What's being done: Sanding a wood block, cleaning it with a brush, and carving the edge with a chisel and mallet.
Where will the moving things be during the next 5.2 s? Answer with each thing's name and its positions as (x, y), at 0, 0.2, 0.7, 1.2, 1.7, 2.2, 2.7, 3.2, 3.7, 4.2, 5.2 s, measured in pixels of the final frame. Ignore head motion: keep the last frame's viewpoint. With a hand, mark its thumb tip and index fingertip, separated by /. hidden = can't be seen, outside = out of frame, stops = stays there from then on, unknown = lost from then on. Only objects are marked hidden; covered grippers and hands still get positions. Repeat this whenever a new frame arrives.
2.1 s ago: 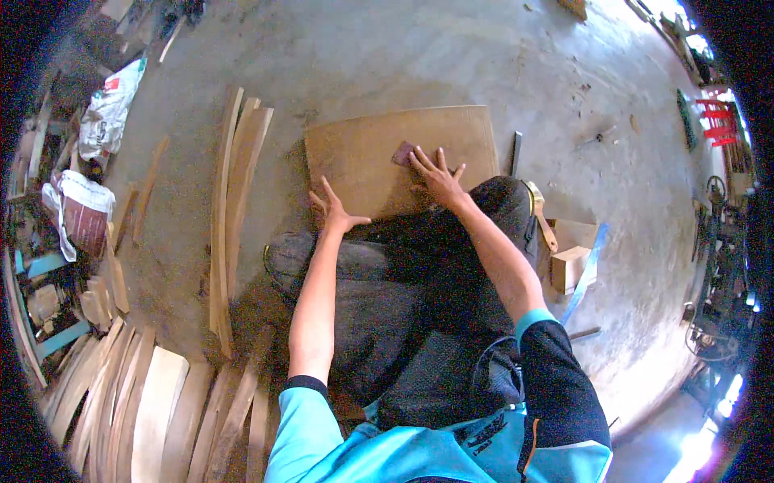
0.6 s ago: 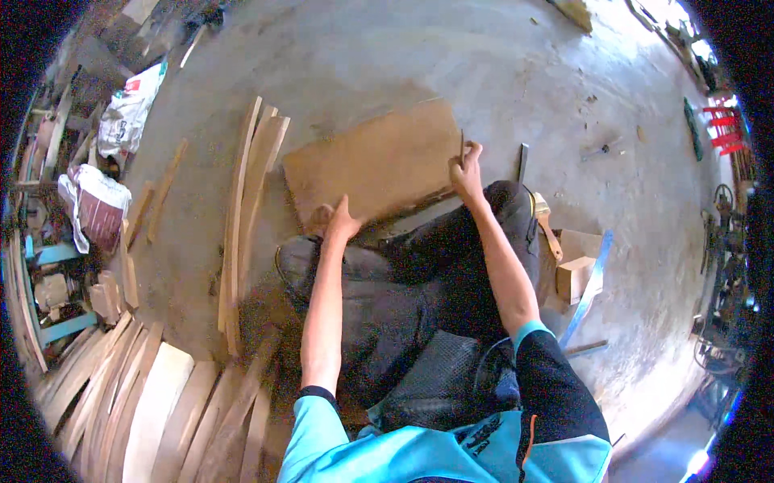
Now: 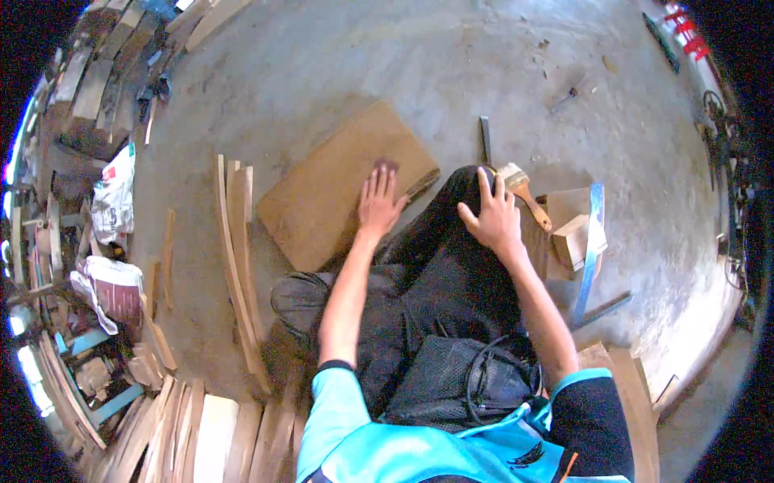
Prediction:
wide wooden block: (345, 185) (345, 185) (345, 185) (345, 185) (345, 185) (341, 186) (344, 185) (339, 187) (346, 192) (316, 207) (351, 186)
small maroon sandpaper piece: (386, 169) (378, 184) (387, 196) (385, 193) (380, 195) (394, 178) (399, 163) (419, 140) (415, 153) (391, 160) (420, 162)
left hand: (402, 200)/(391, 173) (395, 217)/(381, 188) (400, 226)/(394, 196) (401, 228)/(394, 196) (389, 222)/(383, 195) (323, 239)/(290, 244) (336, 246)/(308, 248) (343, 239)/(295, 243) (349, 245)/(300, 247) (348, 252)/(297, 250) (300, 229)/(305, 237)
right hand: (464, 206)/(488, 170) (466, 207)/(486, 171) (466, 204)/(485, 166) (462, 205)/(484, 168) (446, 203)/(444, 169) (404, 183)/(408, 154) (386, 188)/(403, 156) (392, 170)/(412, 142) (390, 178)/(415, 142) (391, 186)/(414, 143) (409, 185)/(427, 140)

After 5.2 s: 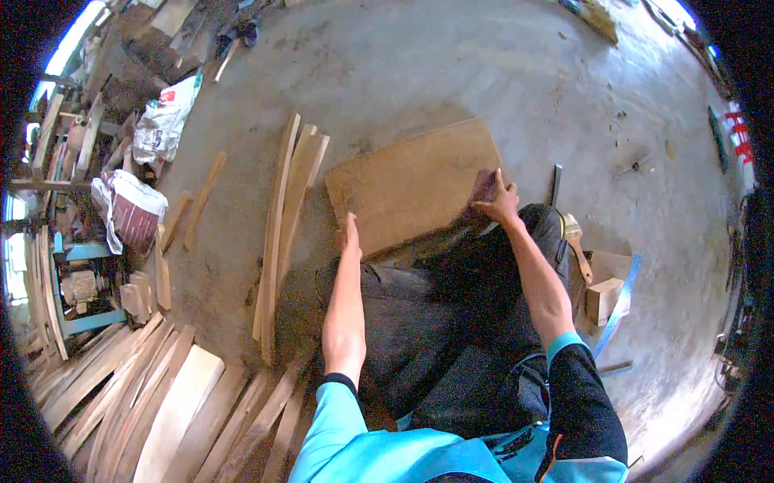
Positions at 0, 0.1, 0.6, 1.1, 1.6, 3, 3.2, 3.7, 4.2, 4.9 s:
wide wooden block: (414, 187) (414, 181) (425, 182) (430, 195) (421, 192) (435, 182) (442, 180) (436, 182) (427, 185) (418, 187)
small maroon sandpaper piece: (485, 185) (488, 179) (496, 174) (474, 200) (426, 224) (491, 173) (524, 158) (487, 179) (424, 238) (422, 227)
left hand: (347, 213)/(347, 223) (342, 214)/(340, 222) (346, 217)/(350, 213) (360, 226)/(368, 222) (358, 215)/(369, 216) (348, 218)/(366, 215) (351, 215)/(367, 216) (355, 210)/(370, 208) (355, 211)/(357, 212) (354, 212)/(360, 214)
right hand: (469, 203)/(496, 166) (471, 194)/(503, 164) (478, 186)/(485, 166) (458, 222)/(460, 198) (442, 263)/(422, 227) (504, 212)/(494, 175) (525, 196)/(515, 158) (487, 208)/(476, 174) (455, 252)/(435, 226) (454, 235)/(430, 212)

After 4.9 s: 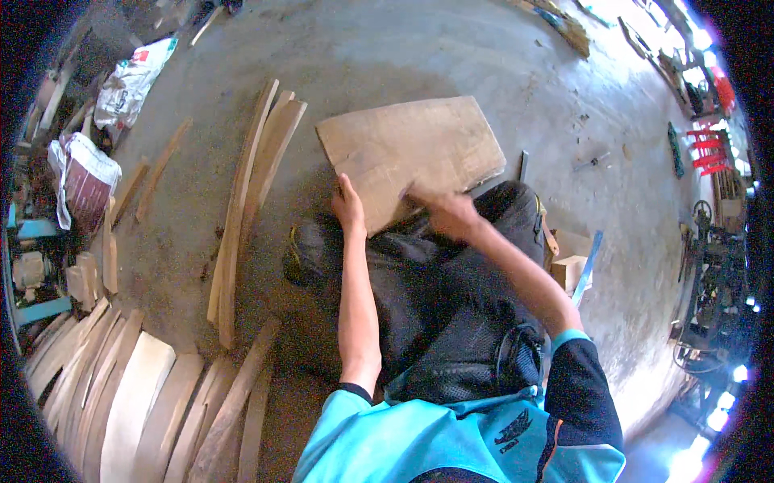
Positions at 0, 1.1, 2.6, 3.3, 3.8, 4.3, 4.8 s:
wide wooden block: (409, 157) (426, 149) (423, 152) (404, 152) (415, 149) (394, 160) (418, 152)
small maroon sandpaper piece: (412, 193) (406, 160) (387, 145) (342, 172) (484, 193) hidden hidden
wooden-handled paintbrush: (549, 235) (549, 235) (549, 235) (549, 235) (549, 235) (550, 218) (545, 194)
left hand: (346, 172)/(347, 178) (349, 171)/(357, 175) (348, 172)/(361, 179) (330, 179)/(349, 171) (336, 167)/(341, 171) (313, 170)/(300, 164) (375, 182)/(339, 122)
right hand: (442, 203)/(422, 179) (415, 189)/(402, 158) (392, 173)/(381, 142) (359, 194)/(342, 166) (489, 237)/(482, 200) (547, 240)/(557, 232) (548, 211)/(548, 205)

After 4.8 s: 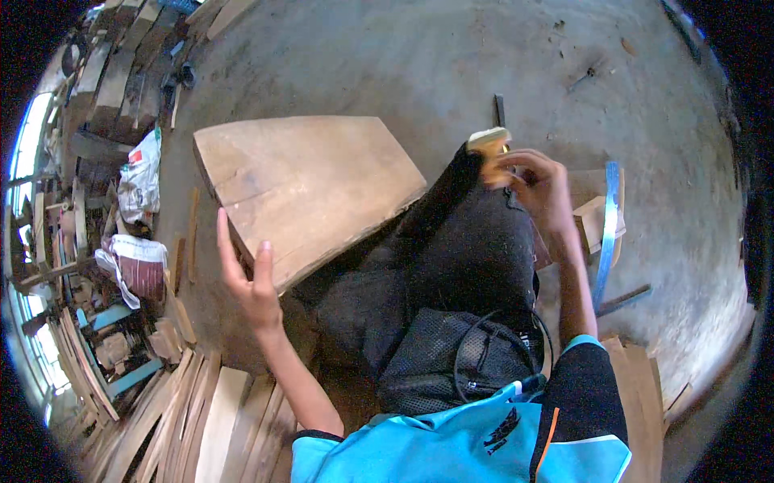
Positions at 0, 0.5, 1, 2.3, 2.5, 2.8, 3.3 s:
wide wooden block: (305, 191) (315, 173) (323, 167) (326, 206) (317, 201) (308, 210) (313, 201)
wooden-handled paintbrush: (493, 155) (396, 161) (443, 140) (421, 156) (304, 260) (325, 166) (257, 211)
left hand: (267, 242)/(228, 209) (299, 221)/(249, 178) (301, 215)/(251, 176) (285, 280)/(286, 247) (290, 278)/(294, 248) (290, 280)/(291, 247) (289, 274)/(290, 241)
right hand: (515, 169)/(511, 162) (411, 184)/(407, 165) (426, 143)/(428, 141) (421, 158)/(422, 154) (313, 241)/(313, 236) (329, 154)/(330, 150) (273, 209)/(276, 206)

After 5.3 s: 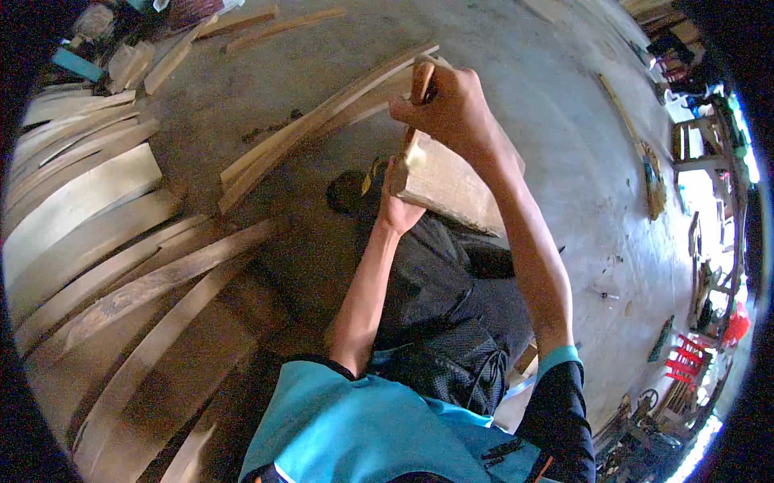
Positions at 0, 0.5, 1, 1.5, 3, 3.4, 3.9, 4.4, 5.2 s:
wide wooden block: (455, 169) (452, 167) (463, 150) (467, 169) (468, 169) (471, 171) (467, 164) (474, 166) (468, 161)
wooden-handled paintbrush: (417, 106) (413, 114) (509, 68) (510, 213) (485, 224) (533, 243) (520, 220) (535, 207) (532, 173)
left hand: (392, 162)/(423, 150) (391, 161)/(425, 150) (389, 160)/(430, 149) (370, 165)/(403, 148) (367, 164)/(394, 143) (370, 162)/(399, 144) (387, 179)/(403, 151) stops
right hand: (392, 108)/(420, 105) (412, 77)/(425, 77) (503, 75)/(500, 73) (498, 235)/(504, 226) (507, 245)/(509, 239) (535, 254)/(536, 252) (547, 221)/(545, 218) (548, 200)/(543, 205) (558, 173)/(551, 174)

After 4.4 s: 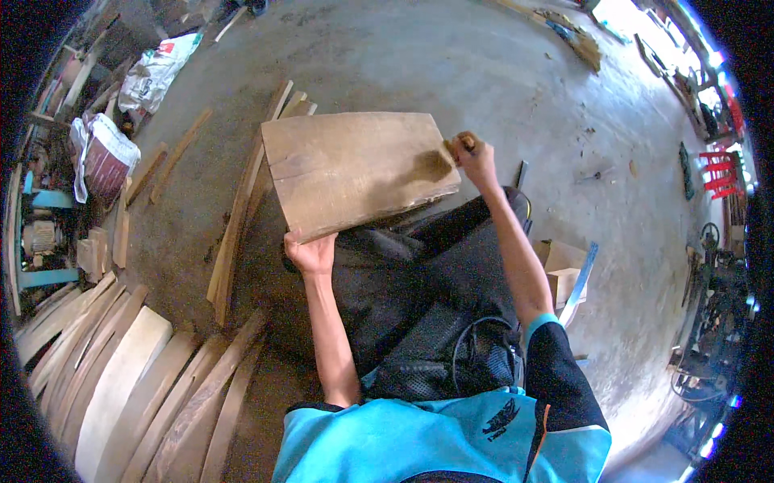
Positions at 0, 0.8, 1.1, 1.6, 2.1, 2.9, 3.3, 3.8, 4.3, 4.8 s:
wide wooden block: (358, 169) (349, 169) (348, 169) (349, 167) (345, 168) (354, 167) (351, 167) (357, 162) (355, 166) (377, 156)
wooden-handled paintbrush: (447, 155) (421, 122) (412, 112) (382, 97) (297, 101) (292, 122) (380, 119) (306, 175) (445, 158) (461, 165)
left hand: (294, 233)/(300, 198) (294, 236)/(300, 201) (293, 237)/(299, 204) (296, 241)/(302, 210) (302, 232)/(305, 200) (298, 235)/(303, 202) (298, 234)/(305, 200) (291, 226)/(296, 200) (294, 241)/(290, 206) (323, 201)/(296, 154)
right hand: (454, 139)/(454, 147) (451, 105)/(447, 111) (441, 96)/(440, 103) (422, 79)/(418, 84) (336, 76)/(338, 82) (309, 96)/(314, 100) (404, 93)/(405, 100) (309, 161)/(303, 164) (445, 174)/(436, 176) (436, 172)/(425, 176)

